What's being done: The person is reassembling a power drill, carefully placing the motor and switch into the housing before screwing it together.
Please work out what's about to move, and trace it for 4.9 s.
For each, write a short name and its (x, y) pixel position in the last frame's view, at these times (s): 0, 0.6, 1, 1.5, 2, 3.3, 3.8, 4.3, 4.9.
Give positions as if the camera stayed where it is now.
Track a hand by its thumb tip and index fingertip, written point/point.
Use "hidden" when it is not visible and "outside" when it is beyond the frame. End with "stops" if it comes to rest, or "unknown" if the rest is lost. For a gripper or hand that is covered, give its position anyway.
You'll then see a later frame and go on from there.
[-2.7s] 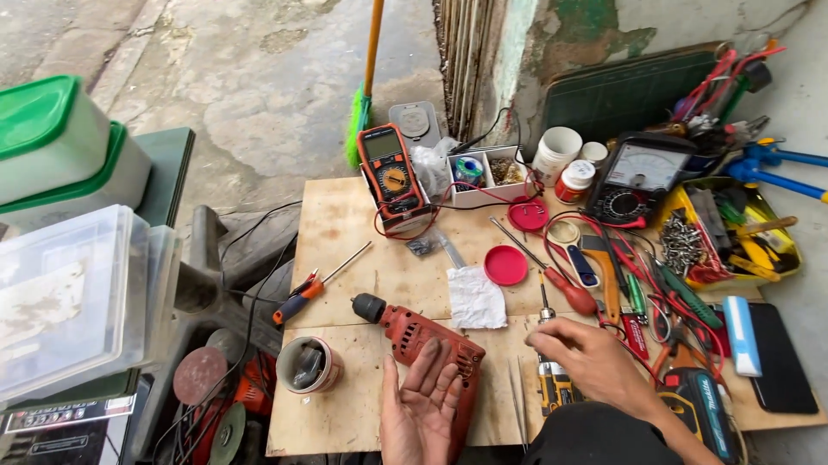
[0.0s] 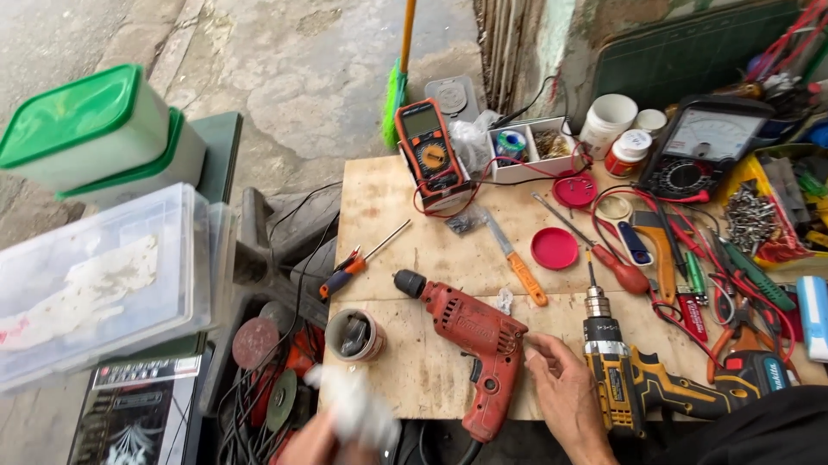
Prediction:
white paper tissue: (354, 406) (416, 356) stops
left hand: (370, 387)/(393, 387) (410, 384)/(401, 356) (502, 440)/(473, 409) (491, 435)/(460, 400) (489, 421)/(447, 390) (505, 367)/(507, 349) unknown
right hand: (531, 354)/(524, 338) (539, 351)/(534, 347) (527, 330)/(518, 327) (509, 344)/(503, 344) (508, 347)/(498, 347) (525, 334)/(521, 345) unknown

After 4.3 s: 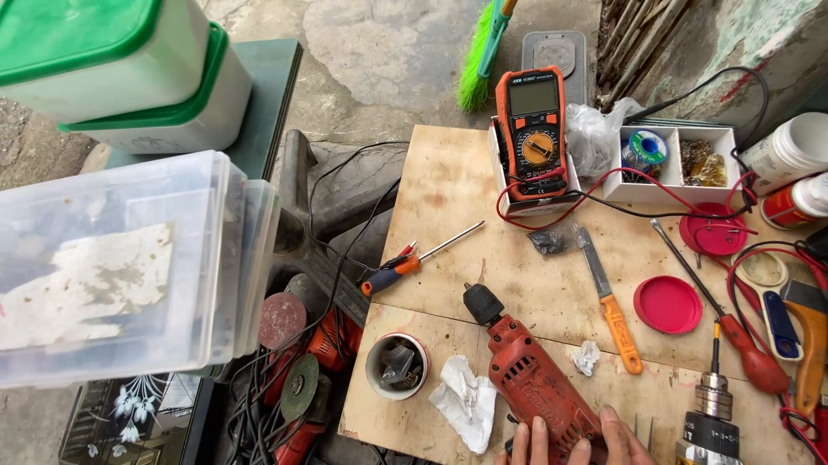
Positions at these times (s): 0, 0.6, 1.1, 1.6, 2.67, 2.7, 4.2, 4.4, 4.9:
red corded power drill: (541, 390) (542, 402) (553, 388) (586, 435) (543, 441) (543, 441) (494, 428) stops
left hand: (586, 433)/(579, 438) outside/(595, 458) outside/(603, 418) outside outside outside outside/(446, 441) outside/(447, 438) outside/(447, 440)
right hand: (612, 429)/(600, 413) (620, 432)/(585, 424) (663, 440)/(616, 412) (638, 441)/(519, 425) (586, 434)/(545, 411) (584, 434)/(543, 412) (540, 447)/(543, 412) (543, 445)/(541, 414) (556, 451)/(548, 415)

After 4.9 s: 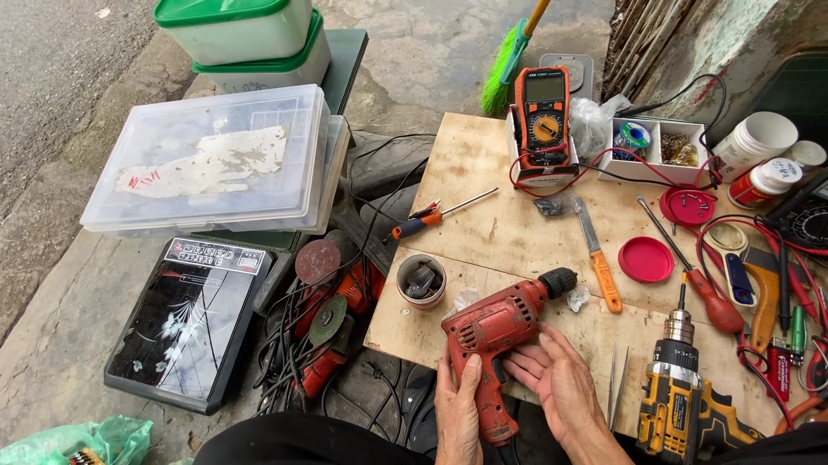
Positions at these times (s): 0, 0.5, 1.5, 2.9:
red corded power drill: (492, 329) (502, 333) (574, 310) (581, 319)
left hand: (473, 355)/(455, 335) (498, 368)/(459, 336) (585, 377)/(605, 345) (563, 404)/(539, 360)
right hand: (542, 340)/(538, 323) (557, 316)/(534, 320) (606, 312)/(600, 307) unknown

